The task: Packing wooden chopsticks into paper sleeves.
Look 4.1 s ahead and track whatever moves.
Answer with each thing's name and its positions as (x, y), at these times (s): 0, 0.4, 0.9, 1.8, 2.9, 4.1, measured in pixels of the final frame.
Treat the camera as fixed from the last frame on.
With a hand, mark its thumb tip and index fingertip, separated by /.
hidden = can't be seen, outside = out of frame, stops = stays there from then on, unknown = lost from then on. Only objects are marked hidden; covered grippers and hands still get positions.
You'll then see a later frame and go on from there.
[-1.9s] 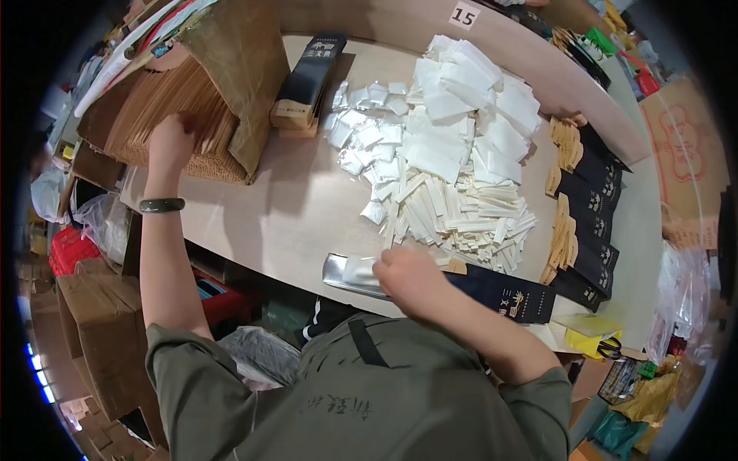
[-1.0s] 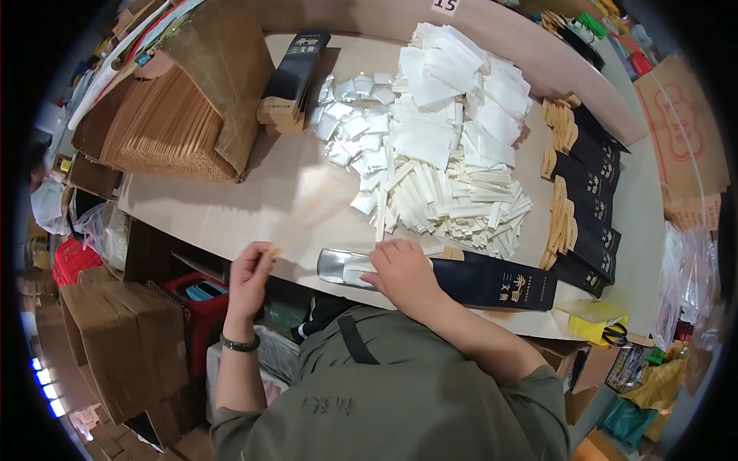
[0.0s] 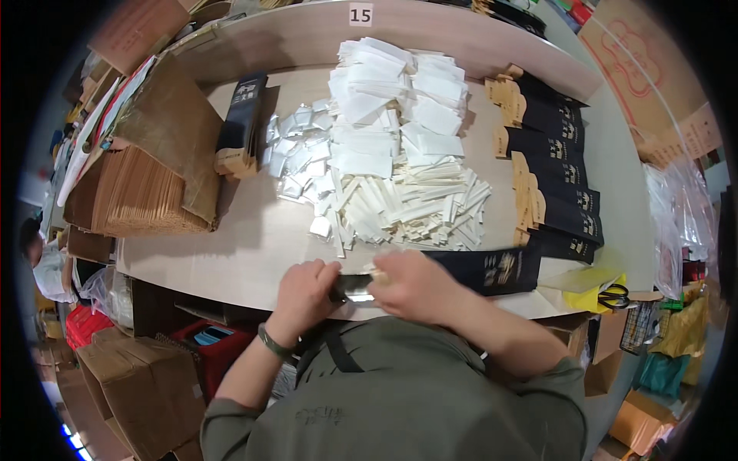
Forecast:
metal scoop: (355, 288) (457, 306) (359, 285) (327, 277) stops
black paper sleeve: (455, 273) (559, 218) stops
black paper sleeve: (525, 270) (479, 268) (475, 275) (438, 279) (441, 276) (445, 276)
pair of wooden chopsticks: hidden hidden hidden hidden (166, 181) (320, 278)
left hand: (337, 299)/(337, 270) (409, 341)/(422, 302) (329, 314)/(323, 275) (286, 190)/(286, 185) (169, 189)/(164, 180) (278, 278)/(274, 277)
right hand: (384, 298)/(383, 286) (416, 294)/(419, 271) (403, 273)/(411, 276) (428, 188)/(431, 187) (344, 285)/(348, 282) (384, 297)/(388, 282)

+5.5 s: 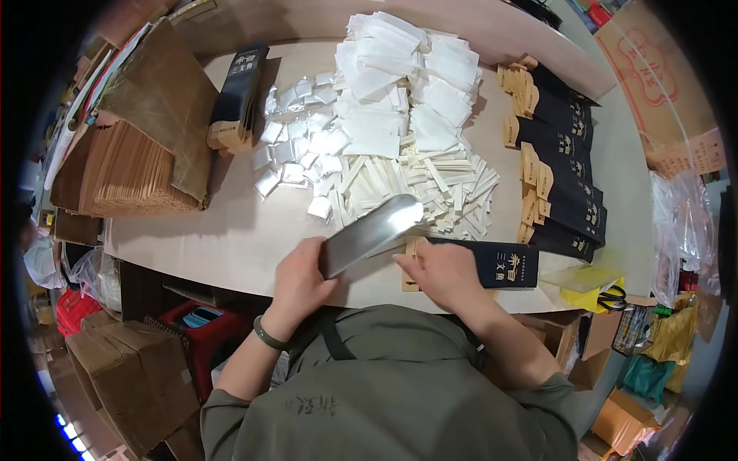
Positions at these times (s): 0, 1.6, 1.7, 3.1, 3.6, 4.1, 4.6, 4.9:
metal scoop: (369, 234) (330, 267) (330, 267) (330, 267) (355, 219) (466, 302) (371, 246) (349, 273)
black paper sleeve: (479, 265) (438, 270) (438, 270) (441, 269) (557, 216) (567, 205) stops
black paper sleeve: hidden hidden hidden hidden (456, 258) (478, 263) (476, 266) (452, 266)
pair of wooden chopsticks: hidden (137, 160) (137, 160) (347, 244) hidden hidden hidden hidden
white folded napkin: hidden (328, 206) (321, 235) hidden hidden hidden hidden hidden
left hand: (339, 278)/(330, 247) (145, 166)/(138, 161) (144, 164)/(138, 159) (344, 254)/(343, 239) (317, 263)/(309, 245) (415, 329)/(416, 301) (334, 282)/(323, 252) (338, 300)/(338, 253)
right hand: (406, 262)/(424, 261) (364, 211)/(368, 209) (358, 237)/(361, 233) (378, 284)/(375, 258) (463, 207)/(471, 205) (430, 280)/(428, 257) (401, 261)/(413, 265) (369, 265)/(378, 265)

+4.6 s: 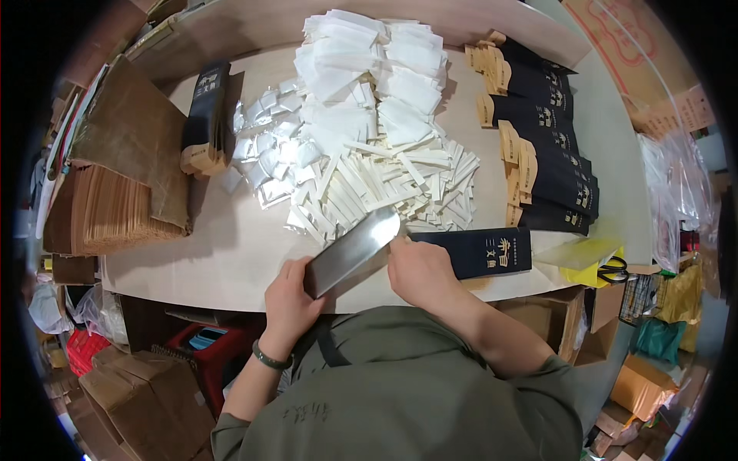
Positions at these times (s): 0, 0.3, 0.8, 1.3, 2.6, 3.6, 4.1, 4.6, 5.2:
metal scoop: (352, 250) (330, 282) (291, 282) (291, 282) (291, 282) (327, 237) (355, 253) (323, 288) (293, 284)
black paper sleeve: (467, 254) (441, 258) (429, 260) (429, 260) (446, 258) (552, 180) stops
black paper sleeve: hidden hidden hidden hidden hidden (459, 255) (472, 257) (443, 260) (422, 270)
white folded napkin: hidden hidden hidden (339, 116) (314, 265) hidden hidden hidden hidden
small clear plastic packet: hidden hidden (294, 159) (313, 255) hidden hidden hidden hidden hidden
left hand: (325, 289)/(309, 260) (330, 306)/(323, 260) (299, 160)/(299, 151) (305, 270)/(297, 245) (250, 276)/(250, 275) (320, 282)/(301, 264) (340, 296)/(331, 268) (337, 306)/(329, 250) (246, 193)/(245, 179)
right hand: (388, 259)/(401, 262) (356, 268)/(365, 266) (413, 193)/(417, 186) (338, 142)/(341, 141) (363, 281)/(365, 265) (464, 194)/(475, 195) (390, 273)/(409, 262) (358, 264)/(369, 264) (385, 146)/(387, 131)

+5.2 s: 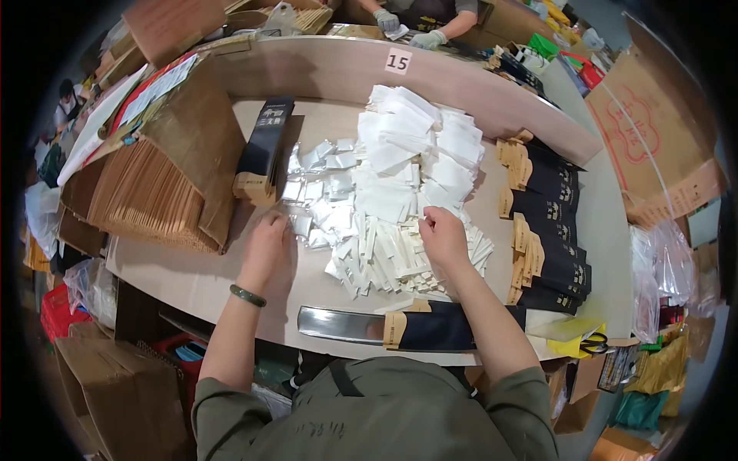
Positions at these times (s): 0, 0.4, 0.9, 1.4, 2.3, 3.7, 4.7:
metal scoop: (344, 325) (344, 325) (344, 325) (344, 325) (344, 325) (374, 329) (330, 320)
black paper sleeve: (444, 331) (444, 331) (444, 331) (444, 331) (452, 331) (557, 264) (557, 264)
black paper sleeve: hidden hidden hidden hidden hidden (475, 323) (438, 334)
pair of wooden chopsticks: hidden hidden hidden (161, 189) (360, 316) hidden hidden
white folded napkin: hidden (393, 194) (381, 225) (336, 321) (364, 309) hidden hidden
small clear plastic packet: (291, 219) (296, 243) (330, 319) hidden hidden hidden hidden
small clear plastic packet: hidden hidden hidden hidden hidden (299, 229) (316, 267)
left hand: (284, 232)/(286, 220) (284, 261)/(288, 242) (257, 253)/(248, 230) (164, 193)/(162, 187) (343, 312)/(341, 305) (335, 355)/(338, 318) (317, 276)/(306, 264)
right hand: (420, 223)/(423, 210) (395, 216)/(396, 215) (393, 245)/(398, 243) (355, 323)/(357, 317) (387, 346)/(394, 327) (408, 319)/(415, 322) (443, 218)/(448, 220)

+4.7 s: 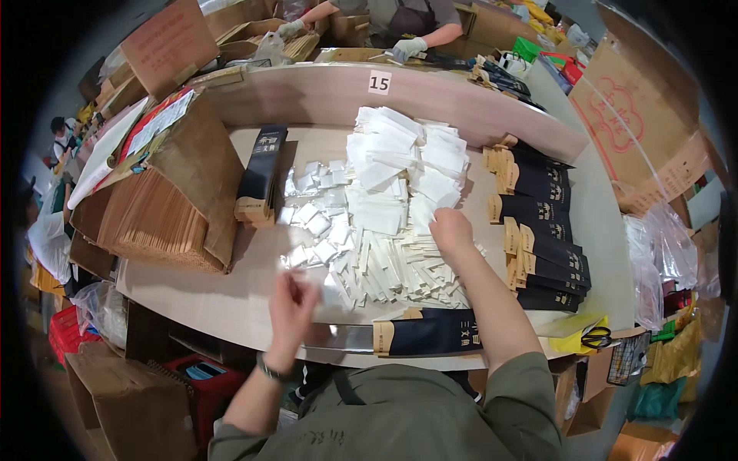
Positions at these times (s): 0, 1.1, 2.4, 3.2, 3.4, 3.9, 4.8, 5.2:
metal scoop: (340, 338) (340, 338) (340, 338) (419, 334) (371, 319) (365, 332) (359, 322) (333, 324)
black paper sleeve: (431, 337) (431, 337) (446, 336) (552, 251) (552, 251) (552, 251) (541, 176) (537, 185)
black paper sleeve: hidden hidden (489, 321) (479, 324) (468, 323) (440, 330) stops
pair of wooden chopsticks: hidden (173, 214) (358, 322) hidden hidden hidden hidden hidden
white folded napkin: (429, 210) (332, 322) hidden hidden hidden hidden hidden hidden
left hand: (313, 288)/(302, 278) (168, 223)/(168, 213) (359, 342)/(349, 309) (374, 361)/(366, 342) (337, 347)/(327, 322) (329, 343)/(318, 306) (315, 332)/(308, 313) (294, 278)/(286, 261)
right hand: (432, 225)/(438, 226) (355, 338)/(356, 330) (379, 351)/(372, 328) (402, 339)/(411, 325) (398, 329)/(412, 330) (488, 266)/(508, 252) (484, 184)/(487, 184) (432, 263)/(436, 253)

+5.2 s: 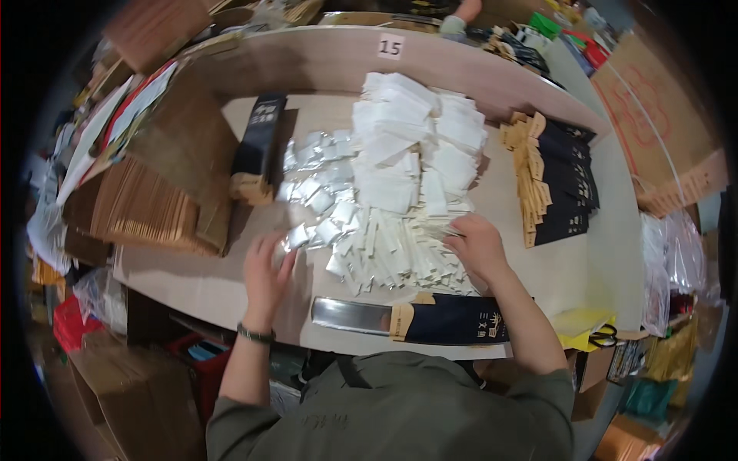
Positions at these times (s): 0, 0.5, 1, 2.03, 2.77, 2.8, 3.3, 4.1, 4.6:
metal scoop: (353, 316) (353, 316) (353, 316) (353, 316) (353, 316) (353, 316) (353, 316) (385, 320) (388, 277)
black paper sleeve: (450, 323) (450, 323) (450, 323) (450, 323) (450, 323) (450, 323) (456, 320) (498, 294) (554, 255)
pair of wooden chopsticks: hidden hidden hidden (171, 187) (286, 262) (295, 264) (352, 311) hidden hidden
white folded napkin: (434, 191) (434, 191) (439, 195) (361, 290) (341, 308) (341, 308) (356, 303) hidden hidden
small clear plastic packet: (296, 237) (305, 247) (364, 313) (364, 313) hidden hidden hidden hidden hidden
left hand: (298, 259)/(289, 241) (306, 257)/(306, 255) (352, 316)/(355, 299) (167, 192)/(166, 184) (265, 300)/(267, 297) (272, 298)/(274, 296) (325, 310)/(318, 307) (336, 332)/(331, 304) (360, 302)/(347, 287)
right hand: (445, 246)/(450, 235) (449, 256)/(448, 247) (437, 226)/(438, 220) (376, 299)/(386, 296) (351, 326)/(360, 319) (348, 325)/(357, 318) (401, 343)/(404, 323) (423, 311)/(433, 308) (478, 262)/(489, 259)

